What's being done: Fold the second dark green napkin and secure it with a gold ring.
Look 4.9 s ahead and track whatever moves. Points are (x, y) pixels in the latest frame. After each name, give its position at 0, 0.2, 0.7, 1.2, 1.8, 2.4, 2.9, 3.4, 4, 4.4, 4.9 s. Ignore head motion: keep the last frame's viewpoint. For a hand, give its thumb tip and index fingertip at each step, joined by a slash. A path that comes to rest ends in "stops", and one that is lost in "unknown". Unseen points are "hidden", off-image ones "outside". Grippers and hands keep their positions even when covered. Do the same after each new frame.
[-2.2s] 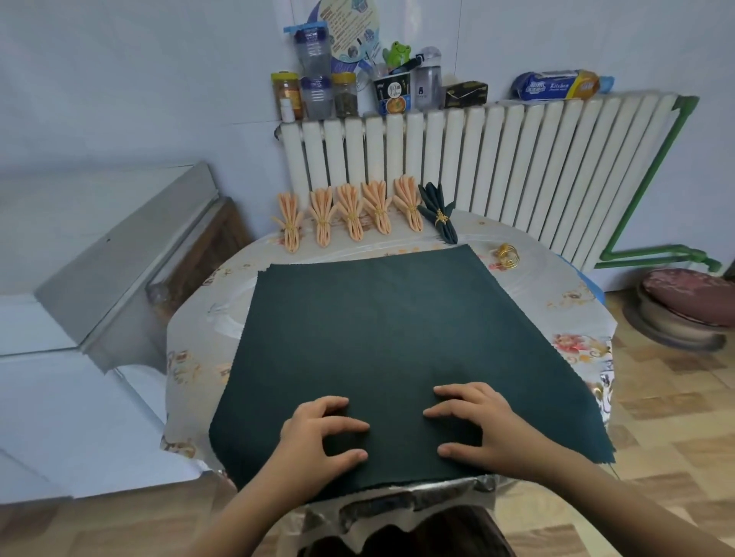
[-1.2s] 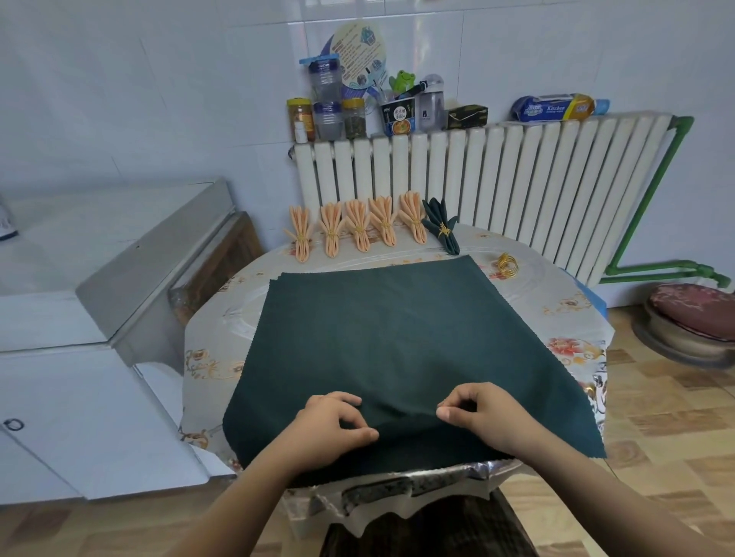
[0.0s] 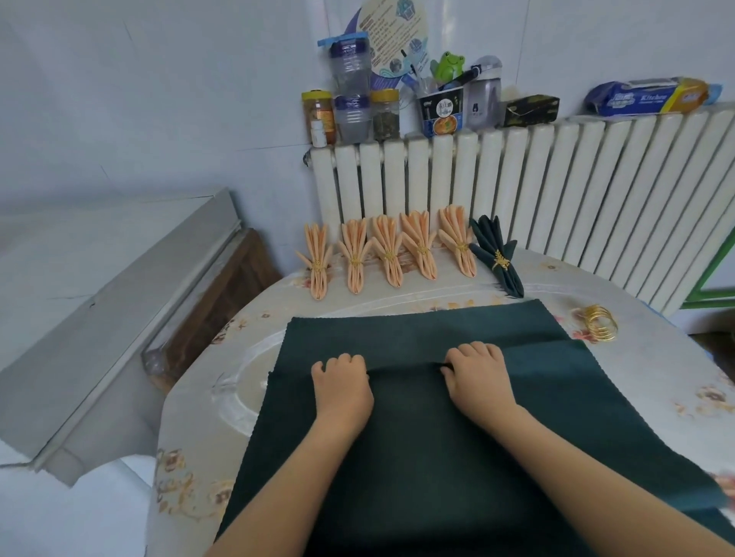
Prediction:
dark green cloth napkin: (411, 436) (415, 433) (408, 423) (425, 418) (436, 429) (453, 428) (441, 423) (421, 427) (432, 413) (433, 412) (456, 429)
left hand: (361, 367)/(363, 366) (359, 357)/(361, 359) (354, 352)/(356, 356) (395, 372)/(392, 365) (458, 484)/(436, 415) (447, 470)/(433, 417) (438, 467)/(429, 418) (329, 486)/(329, 436) (304, 379)/(305, 356) (307, 380)/(296, 359) (412, 472)/(407, 452)
right hand: (442, 361)/(446, 357) (444, 369)/(451, 367) (440, 356)/(448, 358) (435, 348)/(440, 344) (471, 488)/(444, 419) (570, 451)/(574, 405) (469, 465)/(460, 419) (465, 466)/(452, 419) (392, 488)/(382, 458) (398, 490)/(389, 459) (424, 449)/(406, 432)

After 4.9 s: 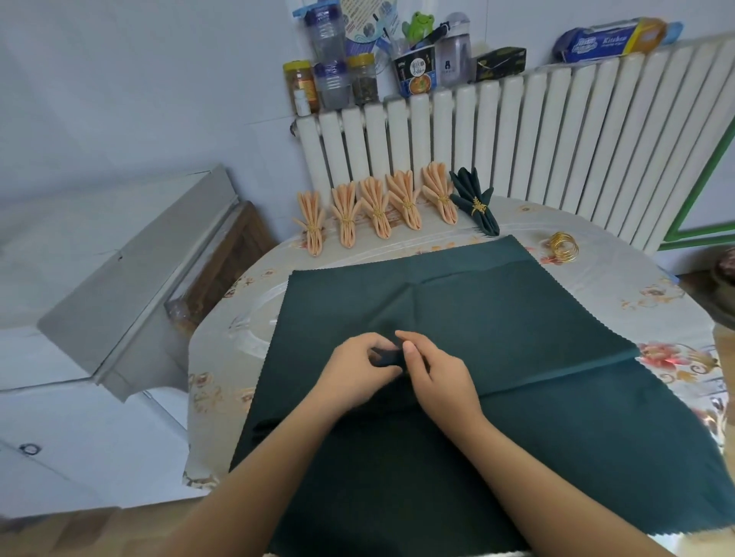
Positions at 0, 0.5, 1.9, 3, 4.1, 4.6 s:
dark green cloth napkin: (436, 333) (434, 340) (441, 335) (428, 346) (439, 348) (438, 350)
left hand: (399, 365)/(395, 352) (359, 379)/(354, 347) (410, 317)/(404, 294) (409, 314)/(402, 290) (432, 318)/(415, 289) (436, 326)/(418, 291)
right hand: (408, 344)/(393, 336) (411, 364)/(406, 363) (433, 362)/(425, 357) (495, 268)/(495, 254) (459, 399)/(460, 388) (447, 390)/(442, 393)

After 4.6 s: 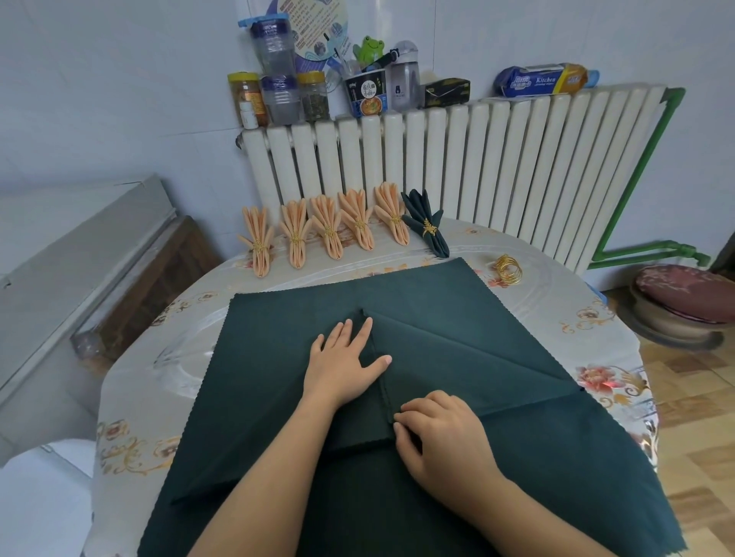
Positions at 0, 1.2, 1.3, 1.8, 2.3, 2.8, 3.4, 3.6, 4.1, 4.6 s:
dark green cloth napkin: (388, 379) (376, 383) (376, 381) (380, 384) (401, 370) (401, 368) (401, 367) (400, 366) (406, 364) (400, 369)
left hand: (387, 353)/(369, 315) (308, 471)/(300, 456) (299, 452)/(297, 450) (290, 438)/(286, 440) (352, 339)/(364, 344) (350, 330)/(347, 306) (340, 329)/(341, 331) (334, 327)/(340, 331) (373, 363)/(384, 355) (393, 414)/(397, 415)
right hand: (397, 426)/(393, 428) (385, 426)/(392, 436) (384, 426)/(391, 437) (375, 436)/(390, 439) (380, 424)/(397, 436) (380, 428)/(401, 433) (385, 418)/(378, 418) (383, 420)/(376, 419) (383, 426)/(384, 423) (415, 411)/(418, 409)

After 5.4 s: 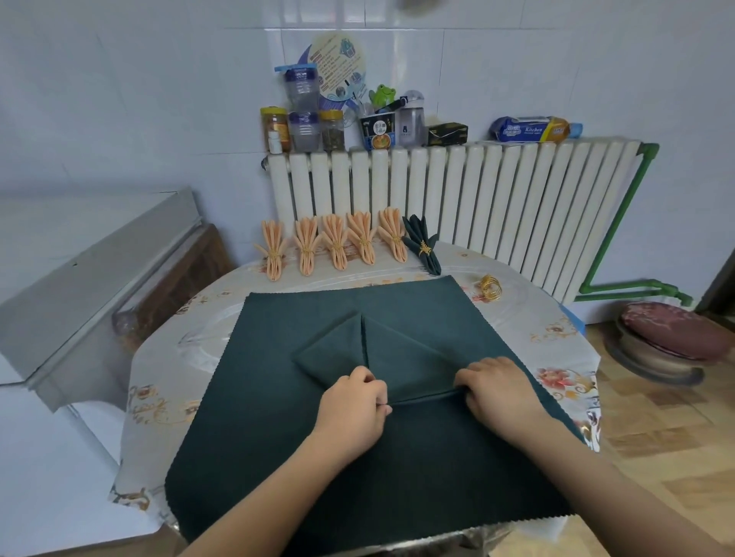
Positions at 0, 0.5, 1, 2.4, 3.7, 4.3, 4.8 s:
dark green cloth napkin: (381, 362) (370, 369) (361, 369) (348, 421) (357, 420) (353, 410) (355, 405)
left hand: (390, 396)/(382, 401) (379, 408)/(366, 423) (369, 402)/(376, 379) (390, 416)/(390, 402) (334, 448)/(338, 433) (344, 495)/(340, 459) (333, 406)/(314, 437)
right hand: (467, 377)/(451, 373) (396, 325)/(397, 316) (375, 327)/(381, 329) (429, 414)/(424, 420) (415, 419)/(403, 422) (396, 429)/(406, 433) (402, 409)/(398, 409)

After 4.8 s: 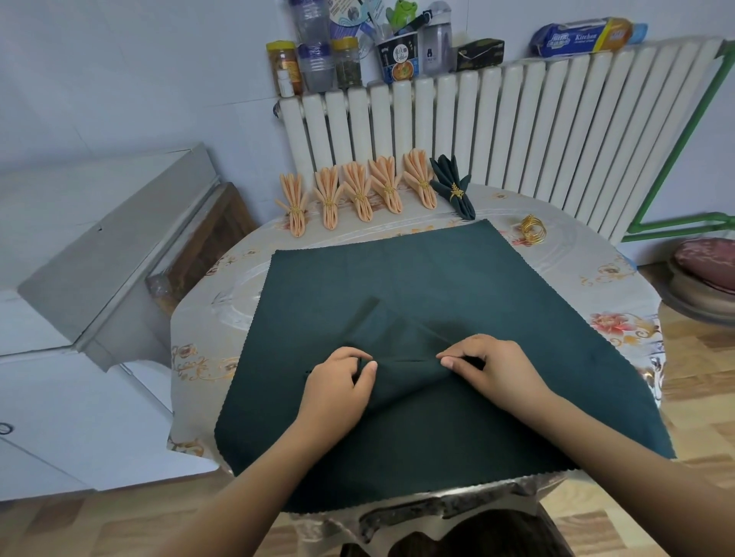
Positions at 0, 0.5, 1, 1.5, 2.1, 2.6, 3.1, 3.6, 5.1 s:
dark green cloth napkin: (393, 358) (393, 361) (391, 360) (390, 361) (399, 371) (399, 370) (395, 369) (410, 371) (401, 335)
left hand: (370, 360)/(354, 391) (371, 366)/(380, 355) (374, 361)/(383, 358) (416, 332)/(414, 321) (408, 350)/(406, 353) (404, 368)/(419, 339) (406, 371)/(417, 343) (412, 369)/(414, 360) (415, 335)/(407, 331)
right hand: (443, 360)/(438, 361) (449, 359)/(430, 365) (415, 356)/(417, 353) (415, 356)/(416, 351) (418, 355)/(423, 358) (435, 372)/(431, 355) (458, 363)/(447, 363) (433, 361)/(436, 360) (437, 340)/(435, 333)

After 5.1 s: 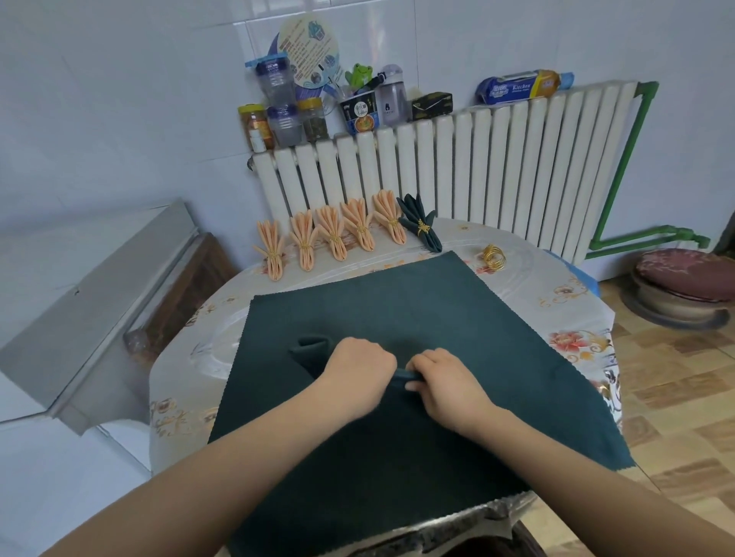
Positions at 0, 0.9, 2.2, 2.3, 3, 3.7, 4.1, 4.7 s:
dark green cloth napkin: (373, 370) (361, 417) (369, 422) (369, 424) (371, 386) (385, 317) (393, 278) (413, 274)
left hand: (386, 369)/(379, 365) (350, 430)/(324, 425) (360, 438)/(355, 427) (363, 455)/(352, 433) (360, 401)/(359, 364) (387, 307)/(386, 307) (393, 268)/(391, 266) (414, 264)/(414, 263)
right hand: (408, 371)/(407, 365) (411, 399)/(395, 395) (406, 412)/(401, 408) (404, 423)/(402, 408) (395, 398)/(400, 372) (425, 320)/(427, 318) (476, 274)/(494, 265) (493, 259)/(498, 265)

